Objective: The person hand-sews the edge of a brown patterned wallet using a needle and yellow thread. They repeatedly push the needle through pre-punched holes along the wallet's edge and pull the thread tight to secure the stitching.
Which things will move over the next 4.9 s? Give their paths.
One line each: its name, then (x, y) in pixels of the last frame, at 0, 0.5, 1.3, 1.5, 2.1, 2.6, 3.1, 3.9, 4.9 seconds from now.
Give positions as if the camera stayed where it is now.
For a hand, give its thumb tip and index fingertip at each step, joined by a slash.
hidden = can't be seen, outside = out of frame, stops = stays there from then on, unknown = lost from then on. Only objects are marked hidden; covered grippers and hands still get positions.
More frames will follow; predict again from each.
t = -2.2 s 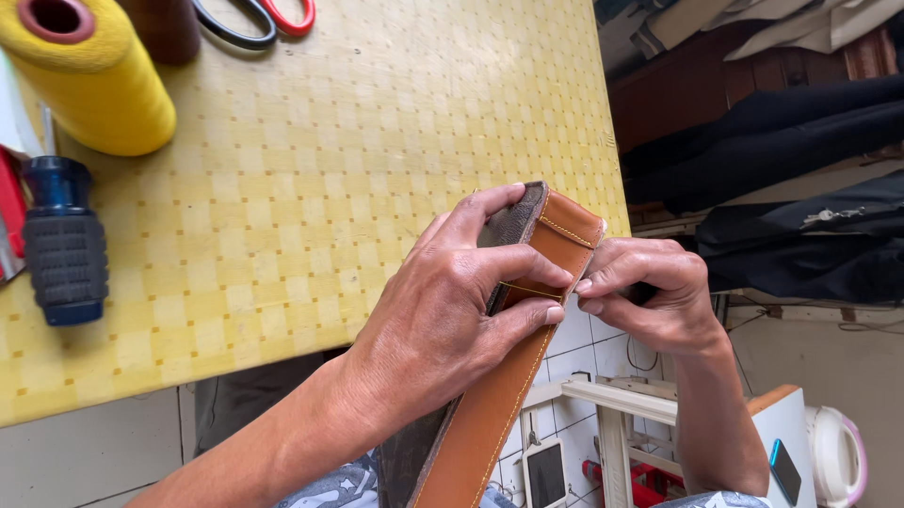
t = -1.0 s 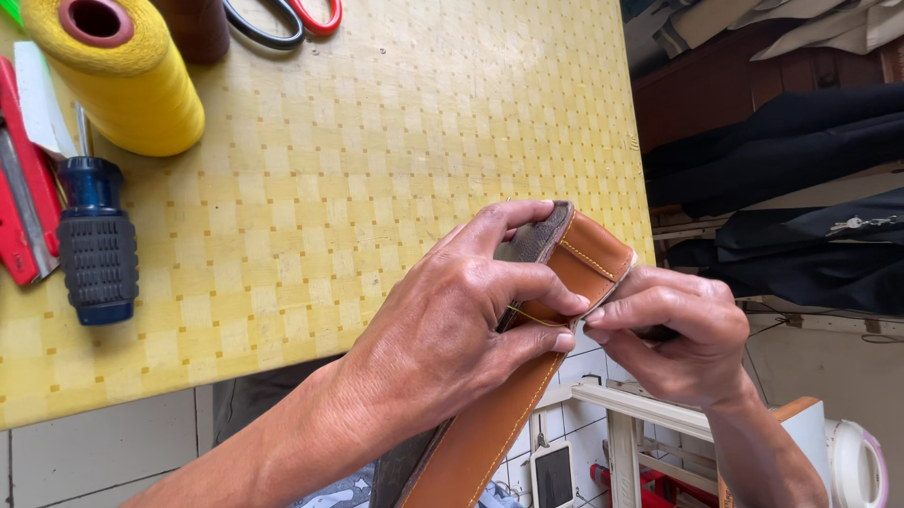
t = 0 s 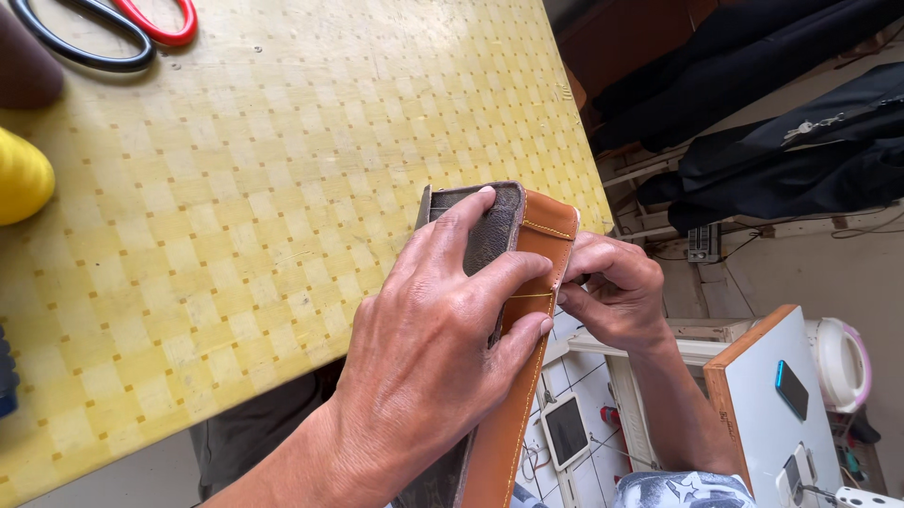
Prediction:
brown patterned wallet: (487, 374) (357, 375) (335, 347) (333, 348) (337, 350) (341, 347) (341, 342) (329, 351) (341, 322)
sewing awl needle with handle: (582, 285) (389, 267) (268, 254) (265, 253) (261, 252) (258, 251) (287, 252) (333, 253) (312, 248)
yellow thread strand: (528, 295) (528, 295) (189, 275) (207, 261) (216, 258) (223, 257) (237, 254) (263, 250) (281, 253)
left hand: (540, 322)/(534, 283) (295, 313)/(284, 280) (153, 271)/(151, 258) (192, 272)/(192, 259) (202, 270)/(200, 263) (207, 279)/(210, 263) (217, 295)/(225, 285) (209, 278)/(224, 261) (197, 285)/(211, 261)
right hand: (552, 291)/(561, 281) (356, 299)/(362, 272) (244, 275)/(259, 252) (244, 272)/(264, 248) (258, 259)/(285, 244) (254, 259)/(276, 243) (256, 266)/(302, 246) (299, 245)/(318, 251) (314, 250)/(307, 249)

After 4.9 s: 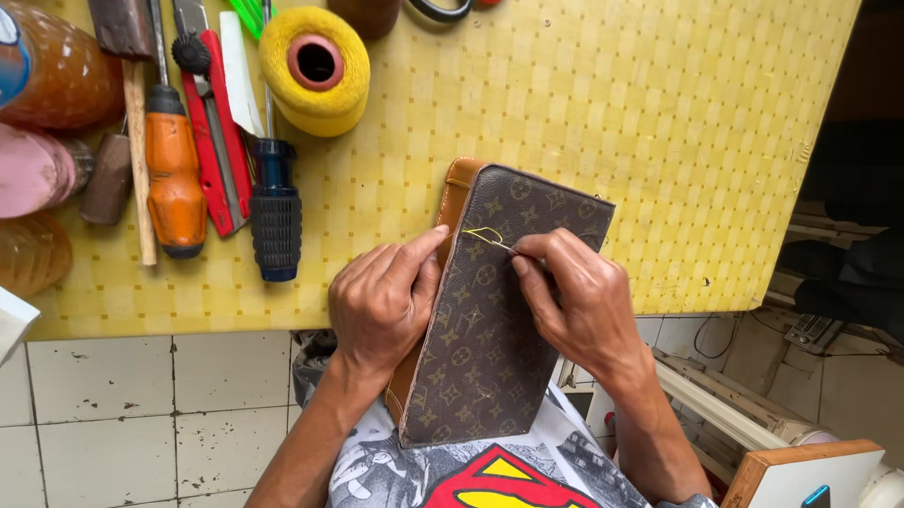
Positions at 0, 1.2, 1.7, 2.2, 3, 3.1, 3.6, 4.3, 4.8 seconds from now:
sewing awl needle with handle: (520, 255) (522, 263) (719, 297) (651, 274) (539, 237) (542, 240) (534, 252) (572, 257) (769, 424)
yellow thread strand: (482, 234) (483, 234) (457, 229) (464, 248) (481, 236) (463, 238) (461, 228) (451, 229) (400, 251)
dark brown thread strand: hidden hidden (610, 247) (641, 285) (631, 268) (630, 266) (622, 253) (580, 254) (568, 255)
left hand: (426, 251)/(444, 237) (428, 240)/(448, 228) (400, 241)/(413, 232) (409, 296)/(423, 292) (397, 218)/(418, 229) (409, 218)/(426, 221) (456, 223)/(443, 234) (432, 234)/(430, 235) (375, 302)/(352, 295)
right hand: (521, 259)/(514, 254) (502, 255)/(509, 246) (769, 282)/(773, 277) (744, 299)/(741, 275) (519, 244)/(524, 240) (524, 238)/(529, 236) (504, 235)/(512, 239) (554, 238)/(559, 233) (748, 404)/(770, 414)

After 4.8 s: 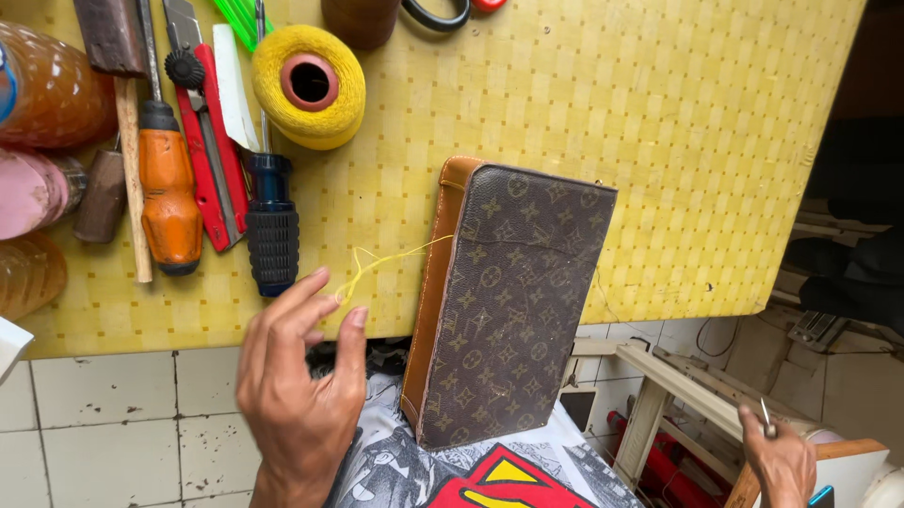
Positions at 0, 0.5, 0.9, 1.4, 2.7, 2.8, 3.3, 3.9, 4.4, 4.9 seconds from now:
brown patterned wallet: (506, 303) (506, 303) (492, 294) (492, 301) (524, 376) (524, 376) (520, 376) (498, 351) (505, 326) (514, 320)
sewing awl needle with handle: (768, 423) (531, 248) (491, 231) (494, 238) (650, 363) (652, 364) (649, 341) (570, 307) (506, 261) (503, 258)
yellow thread strand: (388, 257) (410, 244) (410, 244) (410, 244) hidden hidden hidden hidden (441, 281) (442, 255)
left hand: (363, 309)/(339, 302) (380, 242)/(383, 204) (422, 225)/(426, 167) (453, 251)/(467, 190) (560, 360)/(576, 326) (558, 357)/(576, 324) (556, 357)/(574, 333) (492, 312)/(508, 276) (453, 287)/(450, 269) (417, 252)/(419, 247)
right hand: (747, 403)/(769, 413) (532, 272)/(519, 233) (506, 257)/(486, 224) (517, 266)/(494, 237) (619, 340)/(613, 345) (622, 339)/(612, 343) (612, 347)/(614, 340) (531, 302)/(531, 300) (488, 264)/(483, 256) (479, 261)/(486, 254)

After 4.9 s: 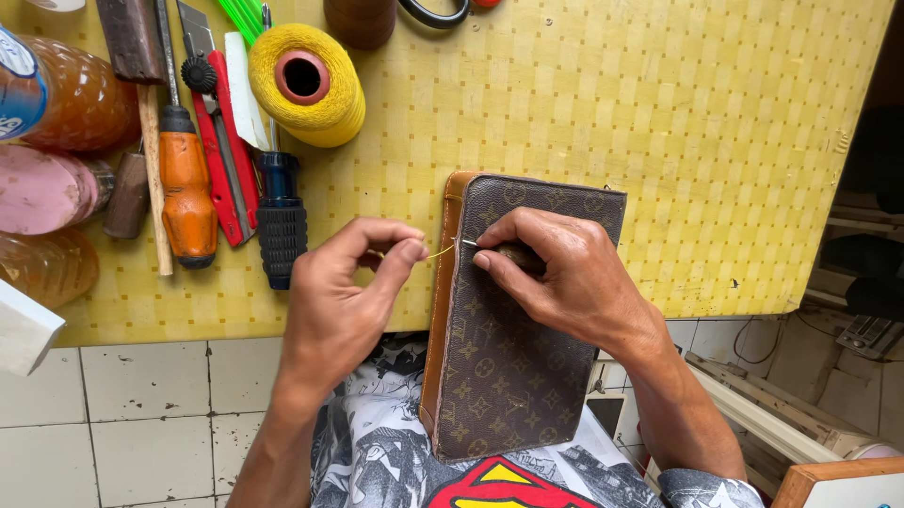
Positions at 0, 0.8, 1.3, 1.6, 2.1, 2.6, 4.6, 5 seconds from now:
sewing awl needle with handle: (506, 254) (481, 248) (512, 248) (529, 248) (553, 239) (554, 259) hidden (517, 256)
yellow thread strand: (442, 251) (448, 245) (448, 247) (470, 236) (490, 234) (481, 239) (461, 243) (466, 245)
dark brown thread strand: hidden hidden hidden hidden hidden hidden (638, 265) (650, 238)
left hand: (418, 249)/(420, 243) (434, 257)/(443, 242) (439, 251)/(445, 247) (434, 244)/(451, 241) (411, 228)/(426, 222) (402, 223)/(414, 217) (409, 260)/(415, 237) (444, 263)/(441, 259)
right hand: (481, 258)/(488, 250) (461, 248)/(495, 247) (464, 246)/(522, 270) (495, 237)/(519, 252) (548, 236)/(538, 240) (548, 263)/(549, 254) outside (491, 258)/(506, 249)

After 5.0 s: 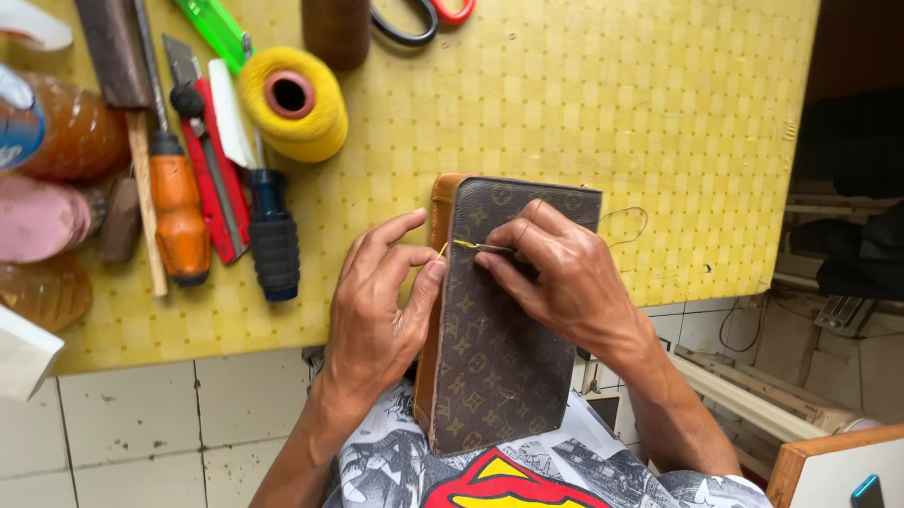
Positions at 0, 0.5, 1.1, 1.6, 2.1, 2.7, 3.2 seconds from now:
brown patterned wallet: (506, 315) (514, 314) (514, 314) (510, 291) (512, 306) (512, 306) (503, 301)
sewing awl needle with handle: (506, 253) (522, 270) (531, 246) (517, 245) (582, 252) (733, 316) (486, 236)
yellow thread strand: (458, 244) (468, 250) (450, 240) (441, 221) (444, 233) (383, 223) (383, 223)
dark brown thread strand: (629, 226) (629, 226) (621, 212) (610, 180) (521, 239) (638, 263) (616, 238)
left hand: (438, 263)/(435, 260) (367, 231)/(387, 243) (440, 242)/(432, 246) (428, 211)/(420, 238) (423, 229)/(418, 227) (431, 262)/(431, 214) (433, 244)/(440, 199)
right hand: (481, 256)/(494, 247) (502, 274)/(499, 265) (488, 233)/(488, 227) (480, 226)/(480, 223) (551, 238)/(553, 234) (723, 319)/(730, 303) (498, 263)/(482, 233)

